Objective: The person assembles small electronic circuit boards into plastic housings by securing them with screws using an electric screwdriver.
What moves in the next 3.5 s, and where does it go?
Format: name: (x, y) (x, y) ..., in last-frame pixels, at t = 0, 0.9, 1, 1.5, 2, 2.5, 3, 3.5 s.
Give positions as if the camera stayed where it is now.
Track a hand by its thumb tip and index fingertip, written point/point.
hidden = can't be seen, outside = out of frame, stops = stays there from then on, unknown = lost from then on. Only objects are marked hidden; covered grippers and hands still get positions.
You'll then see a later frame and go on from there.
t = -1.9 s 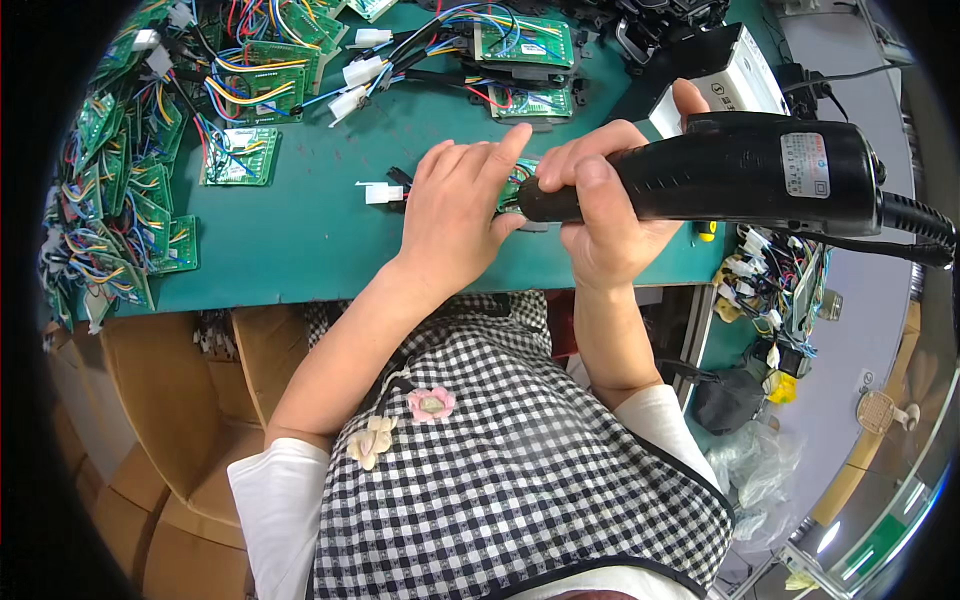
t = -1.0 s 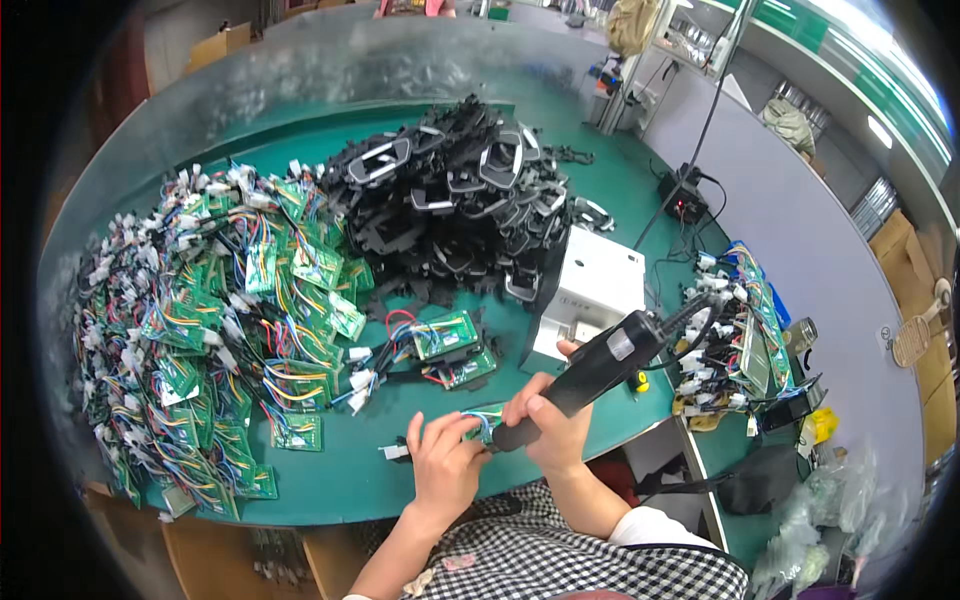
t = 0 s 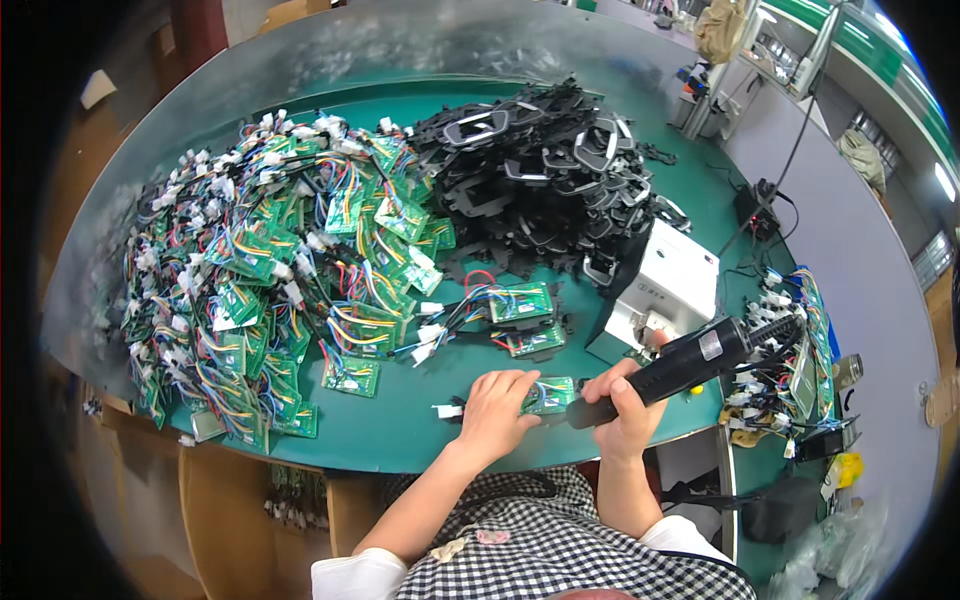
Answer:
black electric screwdriver: (665, 375) (614, 342) (614, 333) (640, 339) (680, 389) (671, 383) (673, 376) (671, 368)
wired circuit board in black housing: (543, 396) (530, 396) (530, 403) (531, 397) (531, 392) (511, 299) (516, 312) (521, 300)
left hand: (533, 420)/(534, 374) (536, 415)/(532, 355) (533, 411)/(534, 355) (549, 398)/(541, 361) (529, 408)/(516, 357) (522, 318)/(489, 277) (515, 358)/(499, 296) (549, 346)/(514, 303)
right hand: (618, 380)/(653, 330) (535, 369)/(556, 328) (525, 384)/(538, 343) (610, 380)/(640, 335) (635, 380)/(658, 361) (633, 378)/(659, 349) (635, 372)/(655, 345) (642, 362)/(654, 339)

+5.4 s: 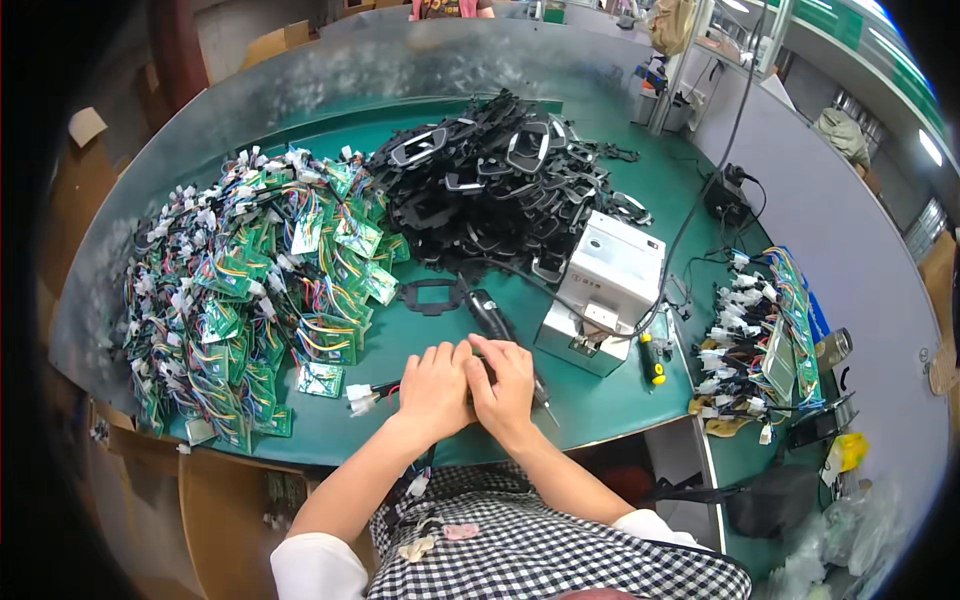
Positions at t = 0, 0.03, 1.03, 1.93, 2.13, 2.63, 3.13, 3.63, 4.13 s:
black electric screwdriver: (499, 333) (499, 333) (499, 333) (499, 333) (499, 333) (499, 333) (499, 333) (499, 333) (501, 309)
wired circuit board in black housing: (470, 393) (469, 394) (455, 399) (352, 549) (365, 538) (374, 535) (375, 538) hidden hidden
stack of circuit boards in black housings: (470, 393) (468, 394) (445, 401) (345, 549) (358, 537) (368, 535) (369, 537) hidden hidden
left hand: (471, 406)/(464, 347) (473, 407)/(464, 345) (447, 436)/(427, 374) (362, 563)/(338, 545) (375, 549)/(354, 536) (380, 533)/(357, 531) (382, 534)/(349, 534) (361, 539)/(331, 531) (387, 354)/(388, 334)
right hand: (473, 364)/(476, 339) (472, 364)/(476, 340) (474, 364)/(464, 356) (379, 385)/(386, 370) (378, 386)/(388, 371) (371, 388)/(384, 379) (365, 396)/(377, 392) (476, 358)/(482, 336) (517, 360)/(532, 301)

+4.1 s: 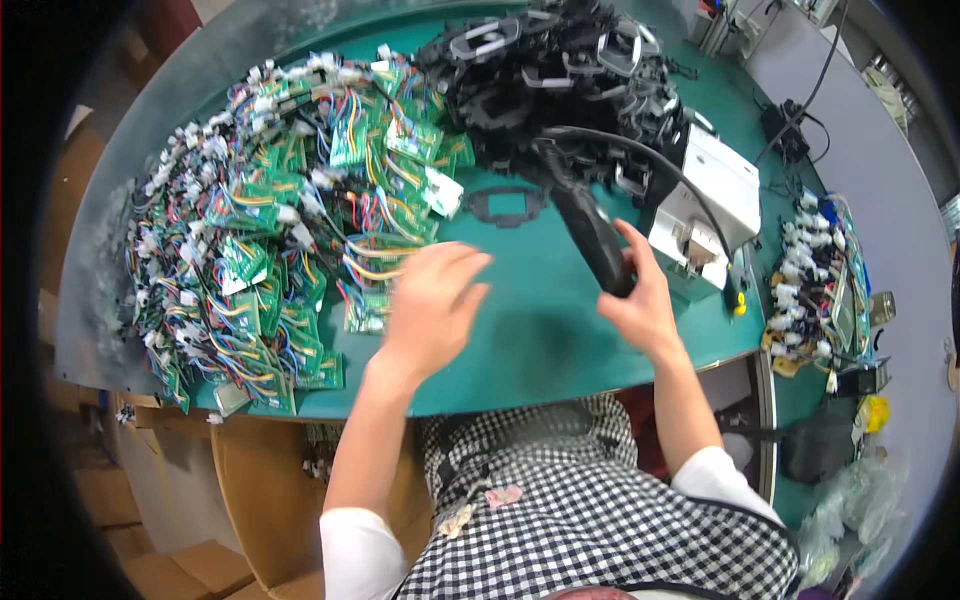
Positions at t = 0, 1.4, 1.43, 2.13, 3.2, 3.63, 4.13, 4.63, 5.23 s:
black electric screwdriver: (590, 232) (639, 298) (638, 299) (649, 305) (788, 223) (736, 251) (705, 239) (794, 227) (718, 258)
black plastic housing frame: (506, 204) (506, 204) (506, 204) (506, 204) (506, 204) (591, 311) stops
green circuit board with wires: hidden (490, 333) (490, 333) (191, 198) (559, 290) (588, 310) stops
left hand: (463, 289)/(464, 266) (476, 337)/(479, 315) (479, 341)/(482, 317) (192, 210)/(191, 173) (553, 317)/(550, 270) (578, 332)/(588, 288) (582, 338)/(589, 291) (562, 337)/(570, 293) (562, 340)/(575, 298)
right hand: (609, 292)/(626, 226) (604, 313)/(633, 273) (603, 315)/(632, 274) (603, 323)/(633, 266) (741, 216)/(774, 177) (672, 244)/(730, 206) (628, 259)/(664, 199) (742, 218)/(791, 181) (648, 283)/(676, 227)

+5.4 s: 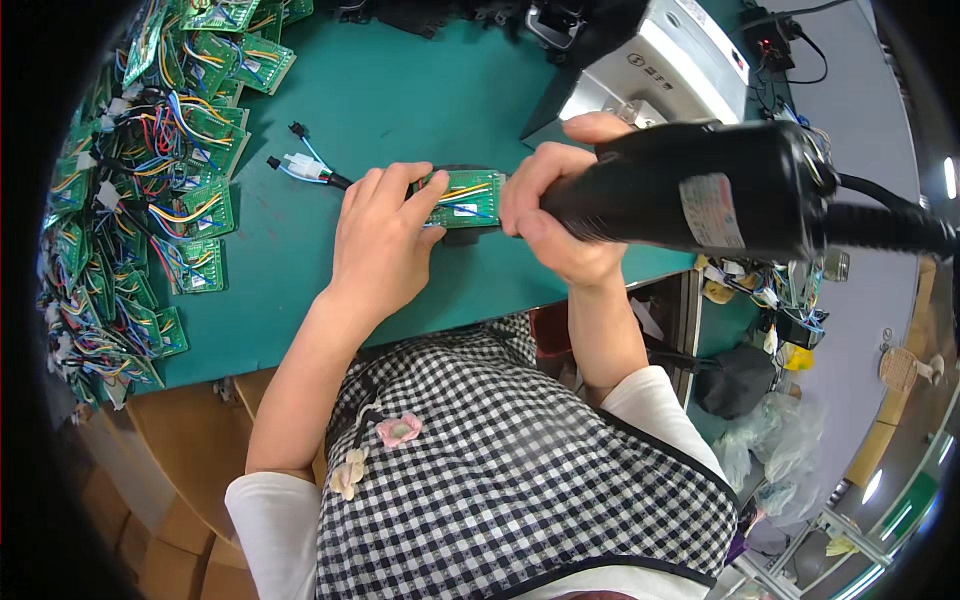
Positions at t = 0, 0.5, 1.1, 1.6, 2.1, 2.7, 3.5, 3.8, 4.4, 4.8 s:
black electric screwdriver: (675, 190) (801, 151) (575, 65) (674, 137) (776, 175) (599, 152) (819, 206) (798, 144) (624, 175) (580, 119)
black plastic housing frame: (465, 204) (461, 204) (457, 212) (479, 213) (457, 202) (458, 205) (459, 194) (457, 187) (459, 186) (439, 198)
green circuit board with wires: (462, 198) (460, 198) (459, 205) (478, 206) (456, 197) (454, 190) (457, 189) (454, 182) (458, 178) (437, 186)
left hand: (427, 232)/(446, 178) (415, 235)/(415, 188) (436, 243)/(435, 204) (445, 247)/(447, 210) (411, 222)/(429, 192) (430, 210)/(444, 200) (418, 208)/(430, 191) (408, 203)/(422, 187) (429, 196)/(441, 181) (424, 202)/(434, 196)
right hand: (509, 226)/(535, 127) (714, 109)/(787, 74) (426, 103)/(519, 1) (525, 120)/(600, 47) (712, 135)/(775, 103) (453, 168)/(543, 60) (789, 153)/(863, 149) (729, 98)/(811, 77) (492, 164)/(628, 62) (425, 191)/(466, 92)

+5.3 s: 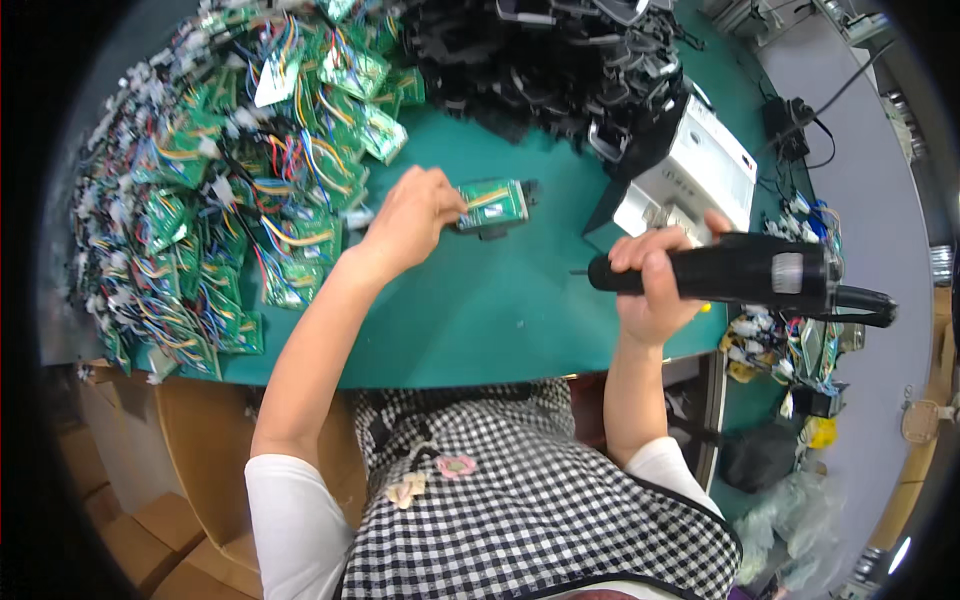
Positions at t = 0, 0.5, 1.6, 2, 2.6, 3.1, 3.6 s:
black electric screwdriver: (717, 271) (692, 274) (625, 367) (556, 322) (593, 297) (663, 321) (648, 220)
black plastic housing frame: hidden (480, 45) (452, 269) (452, 269) (452, 269) (452, 269) (467, 277)
green circuit board with wires: (291, 285) (291, 285) (291, 285) (291, 285) (291, 285) (332, 307) (462, 270)
small silver screw: (521, 322) (521, 322) (440, 341) (393, 316) (420, 335) (479, 335) hidden
left hand: (452, 209)/(456, 201) (433, 54)/(456, 37) (428, 321)/(433, 307) (385, 307)/(409, 308) (305, 321)/(303, 279) (314, 327)/(306, 283) (438, 300)/(447, 246)
right hand: (655, 251)/(709, 207) (636, 266)/(676, 225) (664, 393)/(703, 266) (568, 330)/(631, 200) (624, 287)/(633, 197) (683, 310)/(696, 235) (584, 203)/(646, 144)

